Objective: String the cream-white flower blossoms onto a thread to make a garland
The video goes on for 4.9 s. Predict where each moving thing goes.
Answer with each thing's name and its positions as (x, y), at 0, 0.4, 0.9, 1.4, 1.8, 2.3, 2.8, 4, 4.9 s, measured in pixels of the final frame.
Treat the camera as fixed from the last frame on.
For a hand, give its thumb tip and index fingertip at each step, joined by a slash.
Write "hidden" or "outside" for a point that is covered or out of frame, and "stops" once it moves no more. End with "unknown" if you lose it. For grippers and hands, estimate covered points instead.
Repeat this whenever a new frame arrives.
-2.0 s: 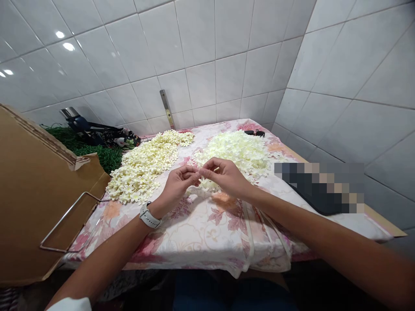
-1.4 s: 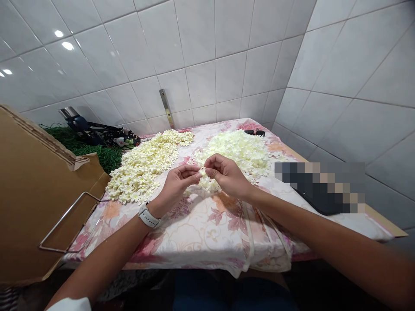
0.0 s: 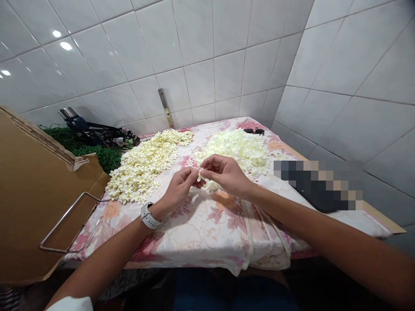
small cream-white blossom: (199, 175) (202, 174) (204, 174) (205, 173) (200, 175) (200, 172) (200, 174) (192, 172) (189, 174)
left hand: (201, 170)/(201, 180) (201, 172)/(198, 180) (205, 176)/(199, 177) (203, 174)/(202, 174) (202, 172)/(200, 175) (203, 175)/(198, 173) (207, 176)/(200, 171) (192, 169)/(192, 174) (191, 174)/(188, 172)
right hand: (198, 174)/(202, 169) (197, 183)/(203, 177) (198, 175)/(209, 180) (196, 180)/(214, 182) (195, 180)/(208, 184) (202, 172)/(203, 174) (198, 180)/(202, 175) (198, 184)/(204, 174) (198, 185)/(204, 170)

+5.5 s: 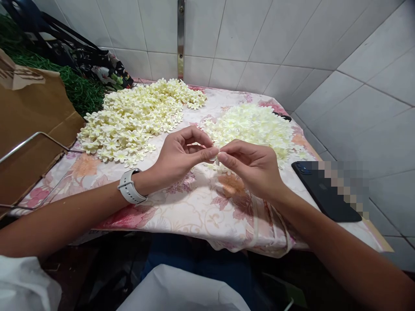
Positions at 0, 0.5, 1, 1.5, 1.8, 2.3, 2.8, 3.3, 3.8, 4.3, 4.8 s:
small cream-white blossom: (217, 153) (223, 155) (201, 134) (206, 140) (191, 168) (203, 151) (174, 123) hidden hidden hidden hidden
left hand: (225, 153)/(209, 148) (227, 165)/(215, 147) (206, 138)/(196, 134) (212, 141)/(209, 138) (194, 163)/(195, 157) (202, 156)/(195, 155) (173, 131)/(171, 130) (155, 151)/(153, 144) (206, 166)/(204, 157) (216, 165)/(208, 159) (215, 151)/(210, 146)
right hand: (219, 158)/(219, 159) (220, 166)/(235, 165) (223, 151)/(227, 152) (229, 142)/(229, 142) (231, 142)/(234, 138) (220, 151)/(218, 145) (217, 157)/(217, 166) (196, 180)/(190, 164) (206, 158)/(207, 158) (210, 159)/(217, 161) (209, 151)/(210, 150)

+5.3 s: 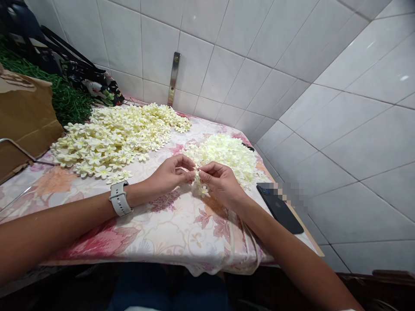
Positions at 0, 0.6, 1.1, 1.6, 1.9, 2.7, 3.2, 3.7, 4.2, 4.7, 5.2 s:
small cream-white blossom: (196, 174) (198, 179) (199, 178) (195, 179) (202, 182) (198, 172) (198, 172) (198, 175) (193, 169) (193, 174) (201, 173)
left hand: (203, 176)/(196, 171) (205, 178)/(202, 183) (194, 175)/(199, 180) (201, 177)/(193, 182) (203, 183)/(205, 184) (199, 169)/(195, 170) (206, 176)/(197, 176) (203, 168)/(196, 171) (206, 173)/(196, 171) (206, 181)/(189, 184) (207, 177)/(200, 178)
right hand: (199, 174)/(201, 173) (199, 172)/(203, 176) (194, 188)/(199, 179) (193, 181)/(198, 178) (206, 182)/(208, 183) (195, 175)/(195, 173) (199, 173)/(201, 177) (198, 172)/(200, 172) (199, 170)/(200, 180) (197, 180)/(194, 168) (201, 174)/(206, 169)

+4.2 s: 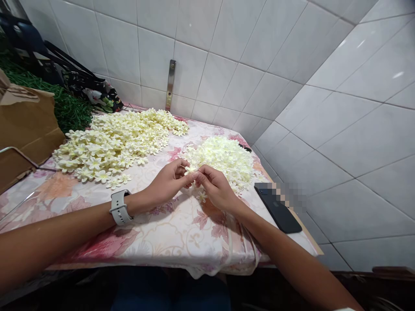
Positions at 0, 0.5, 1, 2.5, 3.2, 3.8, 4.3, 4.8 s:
small cream-white blossom: (190, 171) (190, 176) (198, 175) (193, 180) (194, 177) stops
left hand: (202, 174)/(193, 173) (202, 182)/(187, 186) (203, 178)/(197, 179) (203, 173)/(193, 182) (199, 172)/(195, 177) (198, 173)/(198, 178) (198, 177)/(196, 173) (197, 176)/(196, 173)
right hand: (195, 172)/(197, 182) (193, 181)/(191, 170) (197, 176)/(202, 171) (194, 180)/(198, 181) (196, 177)/(199, 175) (197, 178)/(201, 178) (199, 176)/(197, 176) (202, 174)/(199, 178)

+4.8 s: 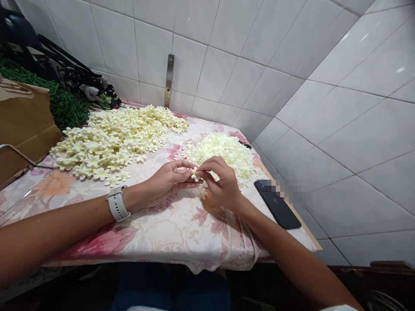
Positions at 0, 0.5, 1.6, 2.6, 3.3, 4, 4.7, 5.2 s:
small cream-white blossom: (195, 174) (196, 177) (195, 167) (192, 168) (193, 170) (189, 167) (201, 171) (200, 172)
left hand: (196, 173)/(195, 170) (200, 175)/(196, 170) (196, 168)/(184, 183) (196, 167)/(186, 178) (197, 169)/(182, 182) (196, 163)/(184, 178) (202, 170)/(196, 173) (200, 169)/(191, 181)
right hand: (201, 171)/(198, 175) (199, 173)/(200, 178) (204, 169)/(209, 173) (207, 165)/(210, 163) (213, 155)/(215, 167) (200, 172)/(203, 164) (202, 175)/(209, 175) (198, 177)/(199, 172)

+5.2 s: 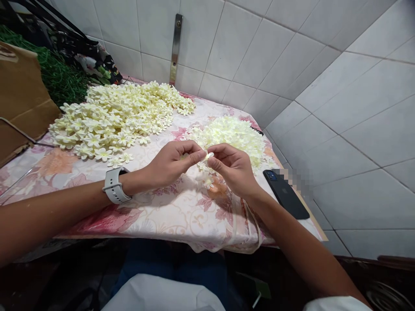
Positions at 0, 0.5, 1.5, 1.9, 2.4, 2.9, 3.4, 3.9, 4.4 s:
small cream-white blossom: (209, 156) (207, 156) (205, 152) (211, 157) (202, 153) (199, 156) (195, 158) (206, 159) (204, 161)
left hand: (208, 152)/(197, 166) (206, 154)/(192, 168) (204, 151)/(200, 155) (208, 158)/(203, 158) (207, 152)/(201, 159) (204, 143)/(207, 157) (210, 159)/(200, 152) (214, 160)/(208, 161) (209, 162)/(197, 166)
right hand: (206, 162)/(207, 156) (209, 158)/(209, 159) (209, 155)/(211, 153) (210, 160)/(218, 156) (215, 150)/(217, 150) (198, 163)/(204, 156) (200, 169)/(195, 165) (207, 161)/(208, 165) (201, 164)/(208, 163)

